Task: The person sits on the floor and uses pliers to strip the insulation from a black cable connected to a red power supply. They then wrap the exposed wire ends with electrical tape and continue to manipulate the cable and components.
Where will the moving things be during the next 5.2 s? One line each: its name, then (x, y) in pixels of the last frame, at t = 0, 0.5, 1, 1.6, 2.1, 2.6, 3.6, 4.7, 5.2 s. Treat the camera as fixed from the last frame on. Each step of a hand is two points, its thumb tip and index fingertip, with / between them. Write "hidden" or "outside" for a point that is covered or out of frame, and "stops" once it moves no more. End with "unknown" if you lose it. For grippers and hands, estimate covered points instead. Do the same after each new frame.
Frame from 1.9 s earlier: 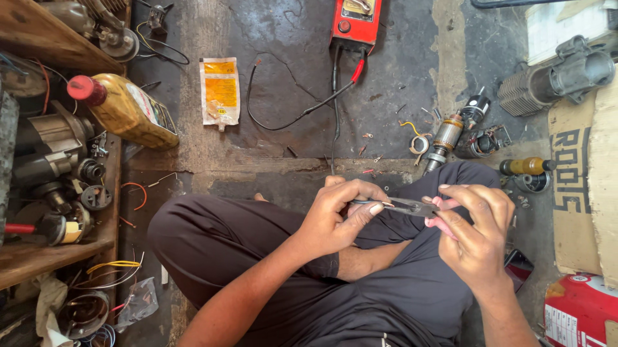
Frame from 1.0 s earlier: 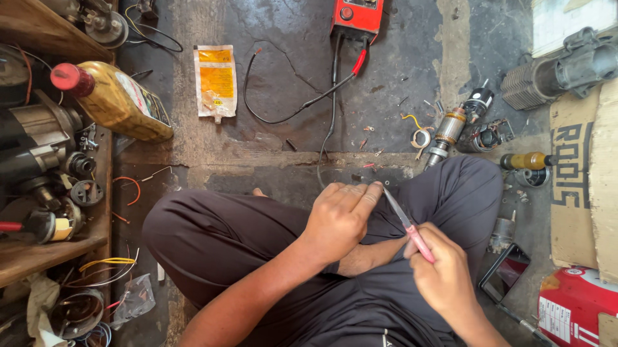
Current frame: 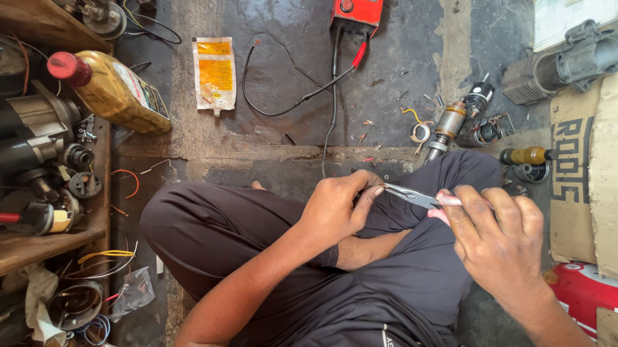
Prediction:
pink-handled pliers: (428, 201) (426, 203) (430, 227) (420, 203) (413, 206) (389, 251) (435, 293) stops
black cable: (332, 125) (336, 124) (349, 118) (324, 118) (355, 116) stops
black cable with red sleeve: (287, 110) (287, 110) (287, 110) (287, 110) (303, 104) (314, 101) (393, 109) (398, 126) (400, 127)
left hand: (379, 188)/(376, 185) (382, 191)/(377, 189) (380, 212)/(387, 207) (369, 194)/(371, 185) (273, 58)/(249, 27) (297, 59)/(287, 50) (405, 202)/(412, 195) (406, 209)/(410, 204) (410, 211)/(418, 205)
right hand: (444, 214)/(448, 193) (447, 217)/(444, 194) (460, 248)/(442, 252) (433, 241)/(410, 217) (423, 244)/(413, 231) (412, 253)/(415, 240) (409, 206)/(413, 198) (407, 211)/(420, 199) (428, 209)/(427, 208)

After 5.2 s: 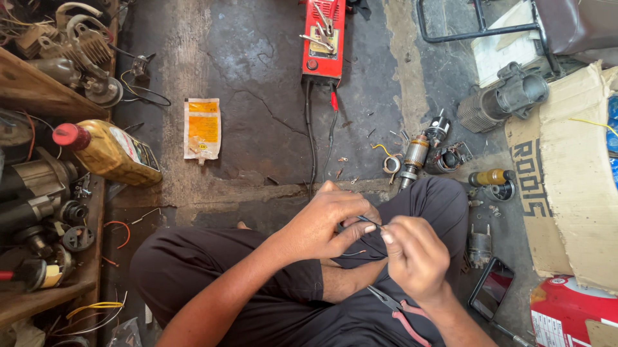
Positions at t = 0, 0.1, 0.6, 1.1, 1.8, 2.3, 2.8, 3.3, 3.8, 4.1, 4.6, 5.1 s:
pink-handled pliers: (398, 307) (398, 307) (396, 307) (437, 230) (420, 216) (411, 240) (419, 234) (416, 215) (415, 216) (416, 214) (414, 216) (412, 230)
black cable with red sleeve: (327, 159) (328, 156) (323, 152) (320, 155) (314, 148) (306, 150) (310, 149) (318, 156) (314, 158) (315, 158) (317, 154) (305, 143)
left hand: (368, 232)/(374, 226) (367, 231)/(373, 225) (365, 215)/(374, 211) (362, 211)/(371, 208) (362, 213)/(376, 210) (358, 216)/(373, 200) (364, 208)/(368, 197) (369, 208)/(371, 201) (371, 205)/(372, 204) (368, 204)/(374, 203) (371, 204)/(378, 203) (362, 213)/(374, 199)
right hand: (387, 230)/(387, 229) (383, 233)/(378, 239) (402, 320)/(402, 306) (449, 235)/(450, 234) (431, 219)/(435, 217) (422, 274)/(421, 267) (437, 270)/(420, 238) (423, 220)/(433, 211) (422, 220)/(430, 213) (423, 219)/(429, 214) (421, 221)/(425, 220) (426, 245)/(420, 239)

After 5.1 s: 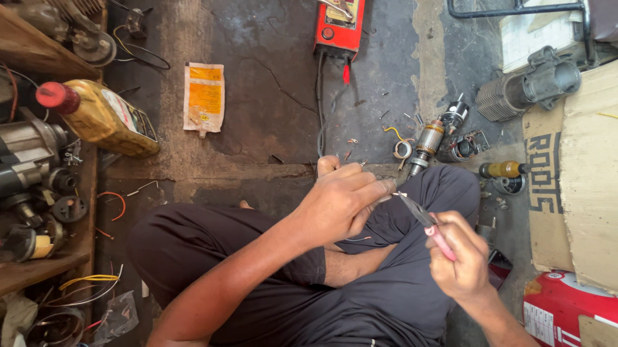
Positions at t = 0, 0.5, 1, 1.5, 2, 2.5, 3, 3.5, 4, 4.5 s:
pink-handled pliers: (429, 225) (416, 234) (387, 316) (371, 298) stops
black cable: (320, 111) (320, 111) (320, 111) (320, 111) (320, 111) (320, 111) (320, 111) (320, 111) (320, 111) (312, 134)
black cable with red sleeve: (325, 125) (322, 138) (347, 138) (349, 141) (352, 149) (326, 102) (305, 90) (300, 97) (318, 101) (337, 152)
bare metal alligator clamp: (337, 8) (337, 8) (337, 8) (337, 8) (337, 8) (337, 8) (337, 8) outside (356, 80) hidden
left hand: (376, 203)/(390, 189) (377, 202)/(389, 188) (391, 200)/(387, 197) (393, 218)/(391, 212) (396, 234)/(395, 226) (333, 154)/(329, 156) (298, 89)/(304, 93) (293, 94)/(293, 87) (337, 160)/(354, 151) (332, 200)/(328, 192)
right hand: (437, 239)/(432, 232) (443, 280)/(424, 263) (402, 329)/(398, 309) (401, 215)/(405, 210) (405, 231)/(410, 226) (378, 189)/(377, 186) (373, 75)/(367, 71) (336, 13)/outside (347, 75)/(350, 75) (312, 83)/(329, 78)

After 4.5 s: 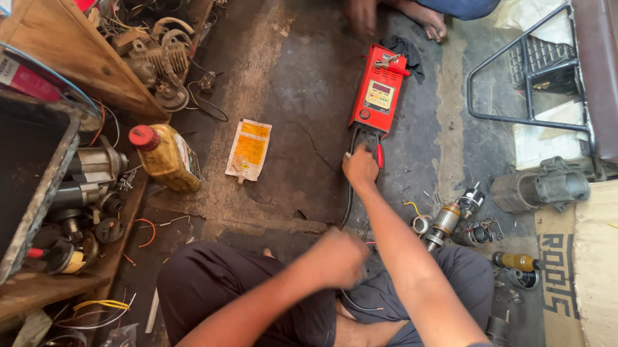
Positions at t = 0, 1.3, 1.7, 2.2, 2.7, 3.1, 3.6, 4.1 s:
black cable: (348, 207) (351, 270) (370, 220) (377, 223) (365, 217) (363, 238) (365, 226) (362, 219)
black cable with red sleeve: (367, 227) (383, 211) stops
bare metal alligator clamp: hidden (351, 254) (366, 232) (372, 232) (360, 232) (343, 192) (338, 190) (343, 185)
left hand: (352, 269)/(349, 261) (355, 177)/(362, 185) (359, 188)/(362, 194) (359, 187)/(363, 192) (359, 201)/(351, 197) (341, 190)/(344, 207) (330, 195)/(338, 213) (333, 197)/(336, 208)
right hand: (345, 154)/(361, 152) (354, 229)/(349, 222) (360, 223)/(362, 218) (364, 227)/(373, 227) (364, 221)/(368, 218) (341, 171)/(330, 176) (336, 168)/(330, 172) (336, 173)/(331, 179)

